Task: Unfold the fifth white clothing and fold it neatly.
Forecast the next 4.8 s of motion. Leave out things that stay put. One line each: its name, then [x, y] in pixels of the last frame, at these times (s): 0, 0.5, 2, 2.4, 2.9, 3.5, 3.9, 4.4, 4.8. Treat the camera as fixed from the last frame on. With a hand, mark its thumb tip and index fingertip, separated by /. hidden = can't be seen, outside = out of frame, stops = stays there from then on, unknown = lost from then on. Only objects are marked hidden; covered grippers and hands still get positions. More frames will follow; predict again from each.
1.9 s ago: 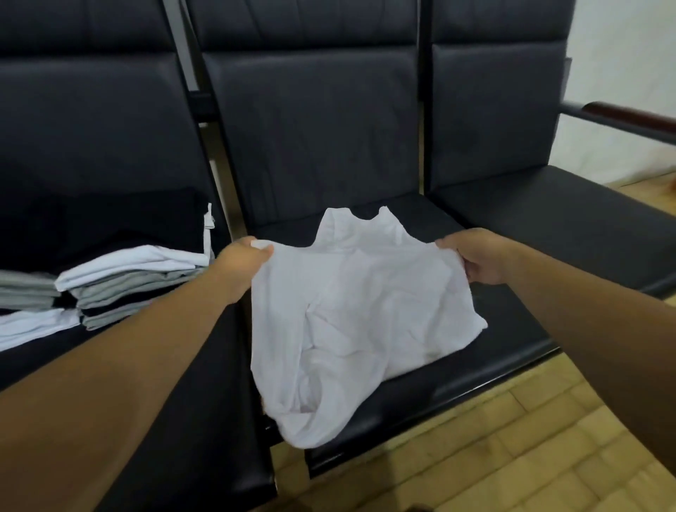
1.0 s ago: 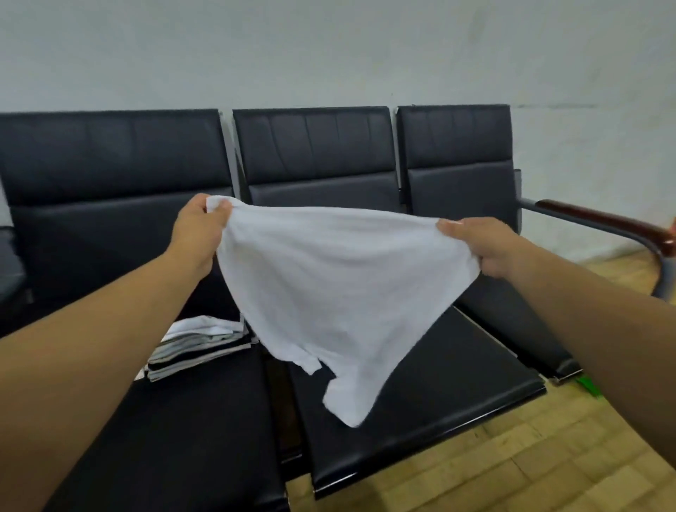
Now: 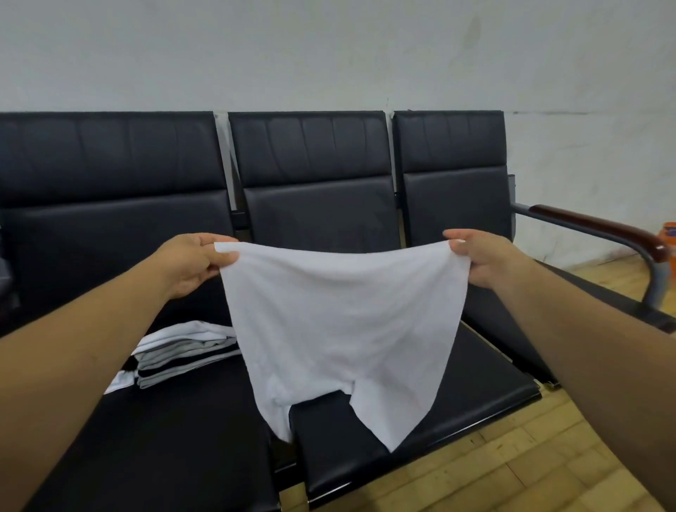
white garment: [346, 322] [354, 330] [371, 356] [374, 380] [367, 357] [365, 359] [361, 368] [380, 388] [397, 391]
left hand: [235, 259]/[239, 247] [237, 262]/[239, 258] [269, 333]/[264, 338] [276, 353]/[277, 363] [281, 308]/[280, 316] [306, 352]/[287, 350] [291, 354]/[283, 351] [369, 328]/[368, 330] [414, 350]/[415, 356]
right hand: [450, 249]/[441, 238] [450, 253]/[453, 273] [475, 335]/[468, 339] [481, 349]/[473, 355] [443, 316]/[447, 322] [376, 360]/[380, 343] [366, 377]/[367, 357] [399, 346]/[388, 361] [413, 357]/[429, 364]

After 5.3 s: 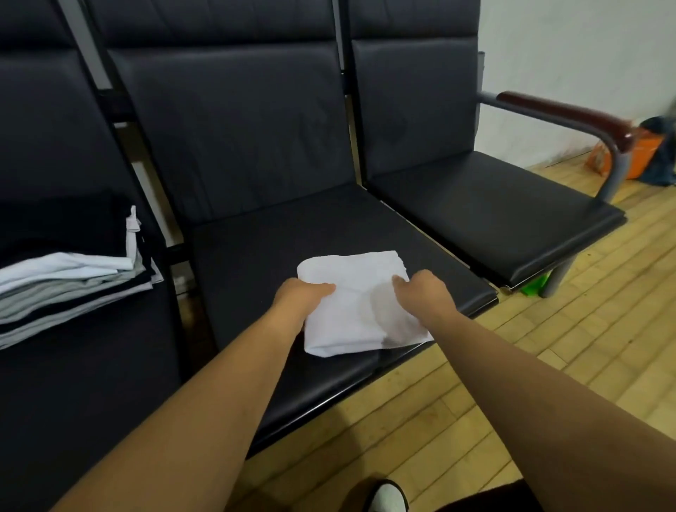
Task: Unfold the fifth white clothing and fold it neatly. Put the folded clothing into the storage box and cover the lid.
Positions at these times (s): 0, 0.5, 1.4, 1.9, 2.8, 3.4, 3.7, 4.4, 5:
white garment: [359, 303] [285, 275] [5, 224] [23, 218] outside hidden hidden hidden hidden
stack of folded grey, white and black clothes: [69, 280] [69, 280] [69, 280] [59, 286] outside hidden hidden hidden hidden
left hand: [334, 286]/[316, 292] [265, 245]/[284, 243] outside outside outside unknown
right hand: [397, 278]/[408, 293] [345, 249]/[314, 265] [81, 203]/[91, 205] [38, 191]/[113, 236] outside unknown

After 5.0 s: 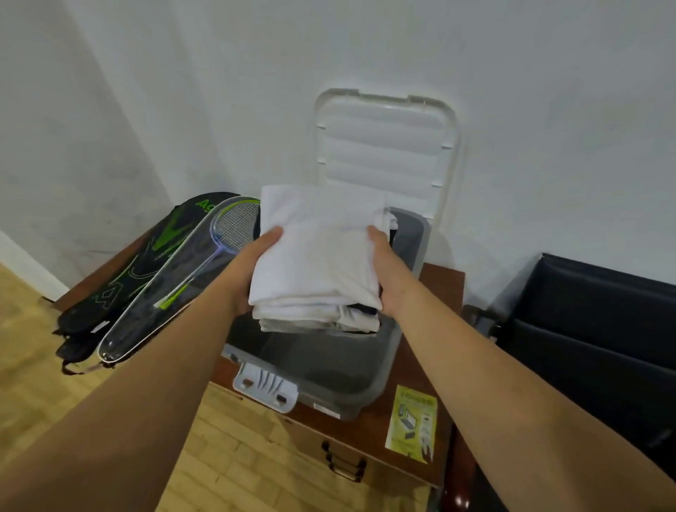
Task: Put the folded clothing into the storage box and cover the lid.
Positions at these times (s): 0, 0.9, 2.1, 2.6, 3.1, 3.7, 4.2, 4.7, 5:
white garment: [320, 245] [345, 259] [348, 273] stops
stack of folded grey, white and black clothes: [317, 317] [335, 299] hidden hidden hidden hidden hidden [339, 306] [339, 306]
stack of folded clothes with black top: [504, 443] [504, 443] [504, 443] [504, 443] [512, 439] [506, 465] [537, 408] [477, 244] [353, 281]
left hand: [284, 232]/[298, 247] [324, 245]/[329, 258] [488, 228]/[490, 234] [543, 386]/[539, 393] [529, 404]/[501, 405] [527, 429]/[519, 436] [566, 377]/[555, 383] [450, 204]/[447, 220] [315, 249]/[315, 268]
right hand: [363, 222]/[352, 254] [370, 250]/[375, 275] [538, 254]/[540, 263] [590, 405]/[590, 423] [552, 411]/[551, 428] [552, 446]/[541, 469] [617, 401]/[594, 416] [522, 228]/[501, 249] [357, 260]/[359, 286]

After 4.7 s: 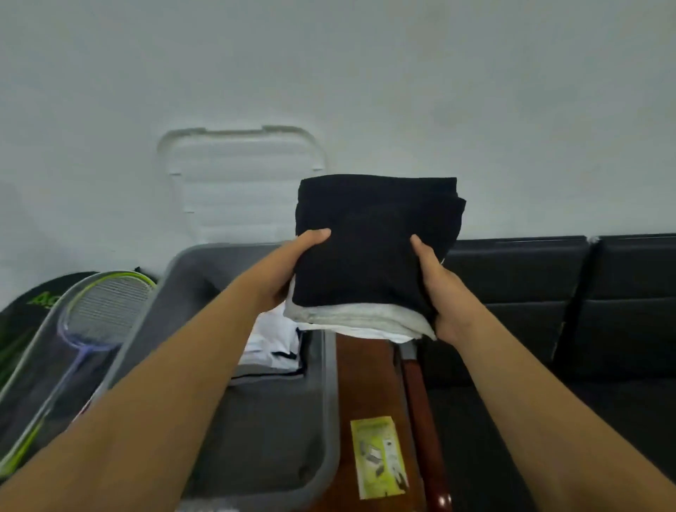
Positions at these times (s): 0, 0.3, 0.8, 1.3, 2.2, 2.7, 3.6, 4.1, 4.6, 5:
stack of folded clothes with black top: [372, 255] [253, 335] [252, 412] [259, 423] [265, 403] [268, 393] [268, 393] hidden hidden hidden
white storage box lid: [245, 192] [245, 192] [245, 192] [245, 192] [265, 210] [261, 212] [242, 282] [249, 327] [240, 340] [252, 337]
left hand: [333, 233]/[336, 247] [195, 327]/[205, 348] [197, 413]/[209, 420] [198, 396]/[193, 400] [213, 167]/[198, 133] [194, 163]/[188, 148] [46, 387]/[61, 362] outside/[118, 482] outside/[115, 510] outside/[132, 498]
right hand: [407, 236]/[395, 258] [253, 321]/[267, 344] [262, 409]/[258, 415] [272, 395]/[275, 399] [280, 164]/[295, 136] [286, 167]/[295, 149] [288, 373]/[281, 351] [268, 483]/[278, 442] outside/[269, 473] outside/[259, 469]

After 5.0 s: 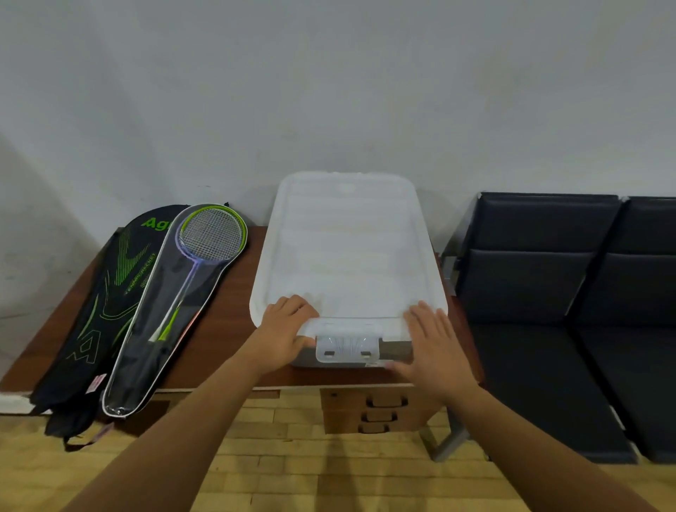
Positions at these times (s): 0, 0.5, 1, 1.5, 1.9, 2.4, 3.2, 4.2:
white storage box lid: [346, 251] [348, 250] [349, 250] [351, 252] [350, 271] [350, 271] [345, 256] [348, 241]
left hand: [314, 339]/[315, 320] [329, 364]/[317, 321] [329, 339]/[317, 316] [332, 321]/[320, 310] [320, 233]/[313, 230] [342, 197]/[324, 189] [299, 178]/[279, 183] [299, 194]/[279, 187]
right hand: [381, 357]/[402, 307] [357, 376]/[381, 316] [364, 332]/[376, 313] [368, 311]/[372, 312] [379, 215]/[387, 221] [351, 172]/[366, 171] [352, 170]/[350, 180] [339, 169]/[350, 181]

